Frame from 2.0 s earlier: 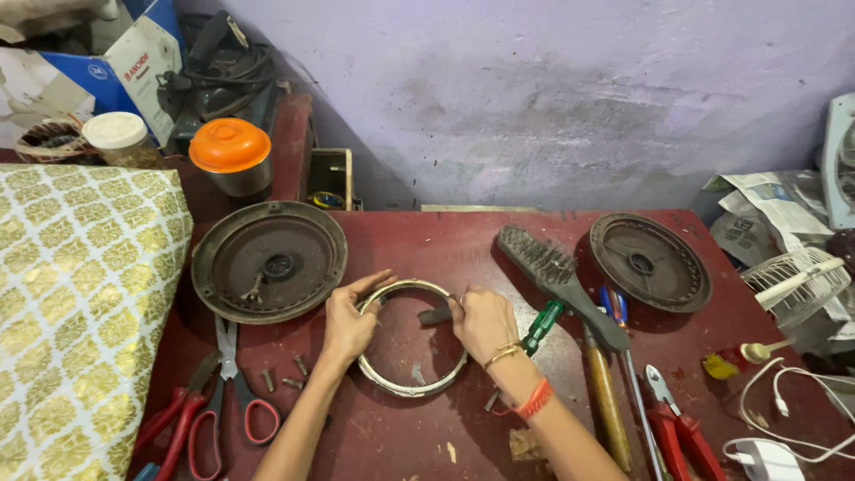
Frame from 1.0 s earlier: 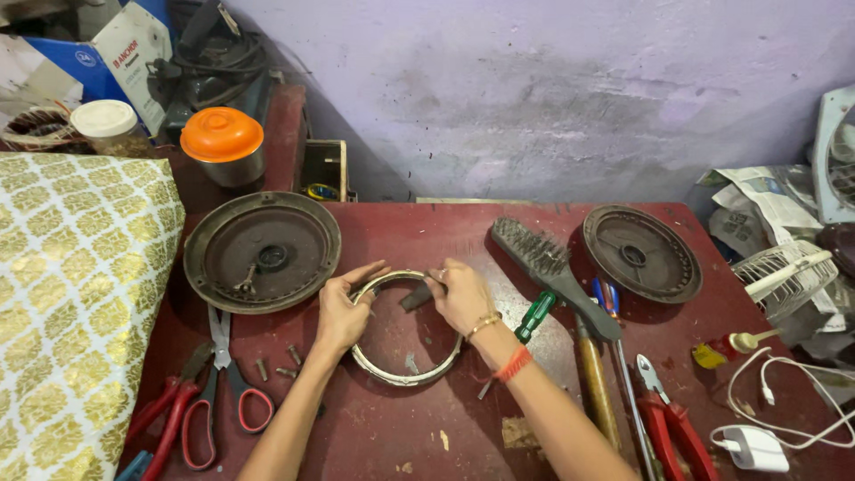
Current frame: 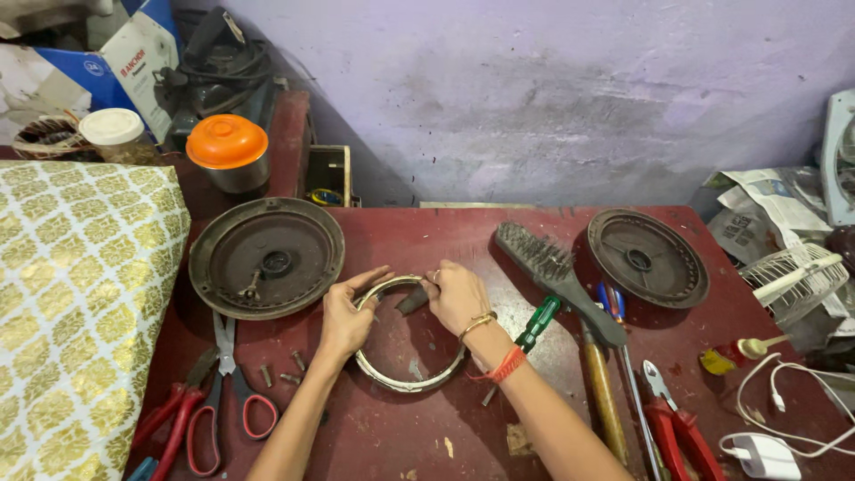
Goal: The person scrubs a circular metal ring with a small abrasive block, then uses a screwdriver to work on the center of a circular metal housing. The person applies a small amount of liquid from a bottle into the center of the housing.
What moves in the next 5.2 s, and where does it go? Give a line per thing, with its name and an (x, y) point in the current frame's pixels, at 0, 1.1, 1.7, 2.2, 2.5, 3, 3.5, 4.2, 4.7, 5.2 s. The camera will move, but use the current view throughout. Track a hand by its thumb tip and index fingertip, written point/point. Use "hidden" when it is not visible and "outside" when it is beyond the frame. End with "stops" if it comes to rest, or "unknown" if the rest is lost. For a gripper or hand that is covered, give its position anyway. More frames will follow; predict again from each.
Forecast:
small dark abrasive block: (415, 301) (426, 299) (427, 301) (432, 305) (418, 297) (435, 301) (436, 303) (442, 311) stops
right hand: (427, 281)/(430, 280) (438, 286)/(443, 288) (440, 286)/(445, 290) (446, 293)/(459, 299) (425, 283)/(436, 284) (449, 292)/(464, 300) (448, 292)/(466, 299) (455, 302)/(473, 306) stops

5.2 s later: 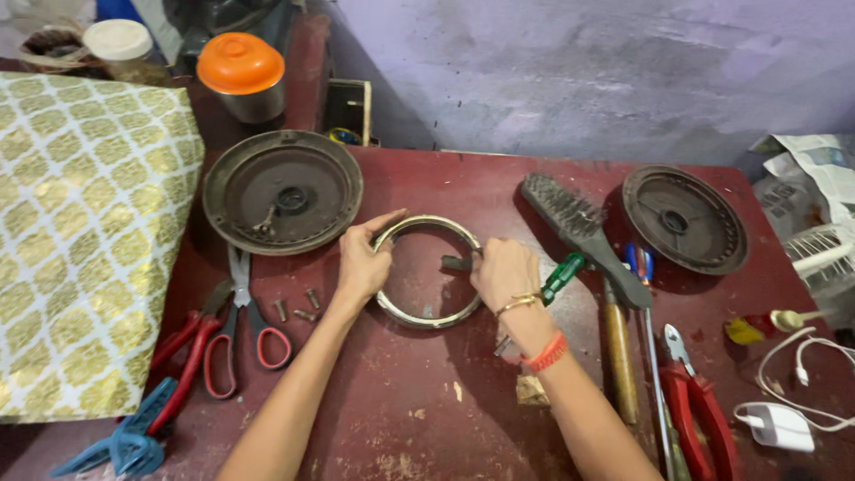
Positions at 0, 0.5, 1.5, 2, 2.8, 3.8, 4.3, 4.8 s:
circular metal ring: (427, 271) (428, 276) (428, 275) (429, 276) (430, 277) (432, 274) (439, 290) (437, 290)
small dark abrasive block: (460, 263) (458, 262) (455, 255) (455, 257) (455, 256) (462, 261) (472, 292) (463, 270)
left hand: (386, 244)/(402, 211) (389, 245)/(404, 213) (390, 244)/(405, 213) (390, 246)/(405, 213) (390, 248)/(405, 216) (394, 243)/(396, 207) (402, 247)/(406, 215) (403, 252)/(415, 226)
right hand: (475, 255)/(490, 260) (472, 253)/(488, 259) (468, 246)/(484, 254) (468, 246)/(482, 255) (468, 244)/(486, 250) (479, 252)/(496, 256) (487, 288)/(509, 284) (477, 259)/(493, 265)

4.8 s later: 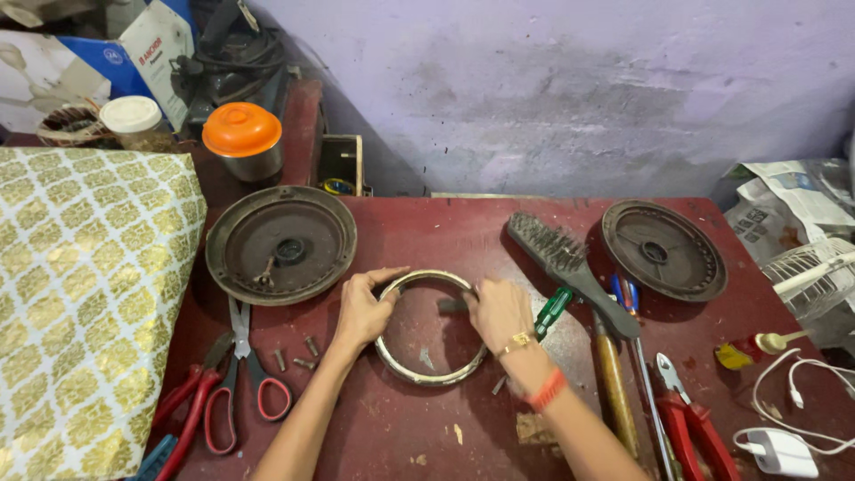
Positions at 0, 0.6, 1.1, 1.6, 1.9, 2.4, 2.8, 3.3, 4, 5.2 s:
circular metal ring: (430, 327) (430, 326) (429, 326) (429, 326) (426, 322) (434, 306) (435, 303) (434, 303) (435, 311) (440, 313)
small dark abrasive block: (454, 306) (460, 317) (455, 308) (450, 299) (452, 301) (466, 311) (458, 283) stops
left hand: (395, 292)/(405, 266) (394, 290)/(403, 267) (394, 290)/(403, 268) (394, 290)/(403, 267) (393, 291)/(400, 264) (388, 293)/(392, 248) (387, 291)/(396, 251) (388, 291)/(399, 256) (389, 294)/(406, 261) (392, 294)/(408, 263)
right hand: (467, 294)/(483, 299) (474, 308)/(491, 314) (468, 298)/(488, 300) (459, 289)/(480, 291) (461, 292)/(484, 295) (477, 307)/(497, 320) (464, 274)/(485, 271) (461, 265)/(479, 264) (465, 277)/(482, 278) (472, 272)/(479, 276)

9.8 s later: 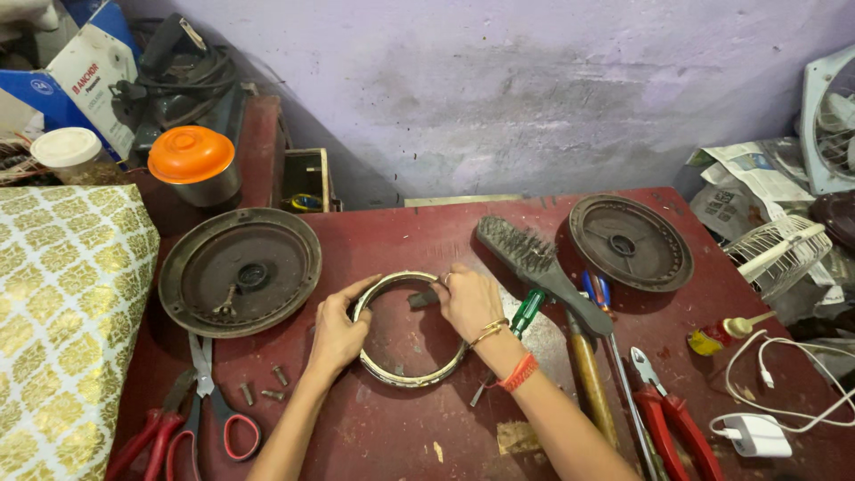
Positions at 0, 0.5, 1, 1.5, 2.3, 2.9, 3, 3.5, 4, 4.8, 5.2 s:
right hand: (436, 286)/(448, 289) (435, 285)/(446, 287) (440, 289)/(460, 292) (447, 298)/(463, 299) (439, 290)/(457, 294) (447, 296)/(461, 293) (445, 295)/(458, 293) (448, 295)/(462, 293) (444, 292)/(460, 291) (436, 287)/(448, 287) (434, 285)/(440, 281)

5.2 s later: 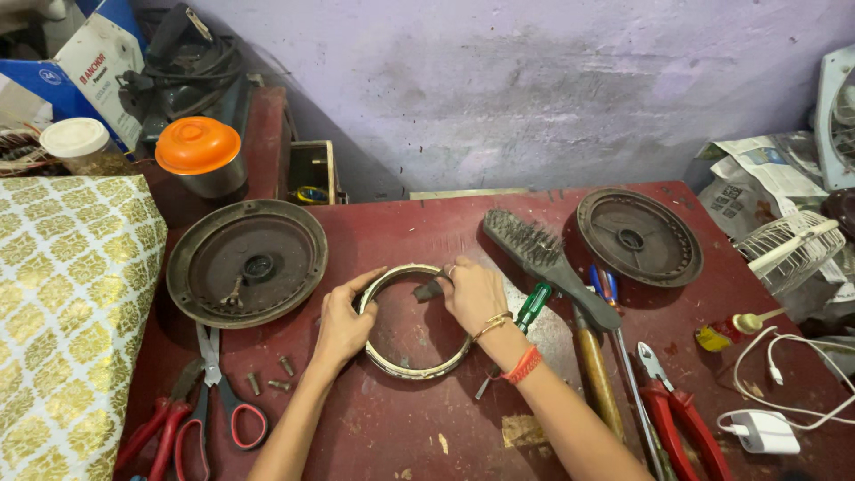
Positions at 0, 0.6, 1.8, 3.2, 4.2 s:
circular metal ring: (415, 321) (416, 323) (415, 322) (438, 303) (416, 321)
small dark abrasive block: (429, 290) (434, 296) (442, 304) (463, 290) (444, 304)
left hand: (368, 305)/(382, 268) (368, 306)/(381, 269) (367, 306)/(380, 268) (387, 300)/(383, 270) (371, 301)/(380, 270)
right hand: (441, 280)/(448, 277) (445, 286)/(461, 289) (454, 293)/(468, 288) (471, 288)/(488, 276) (454, 297)/(468, 283)

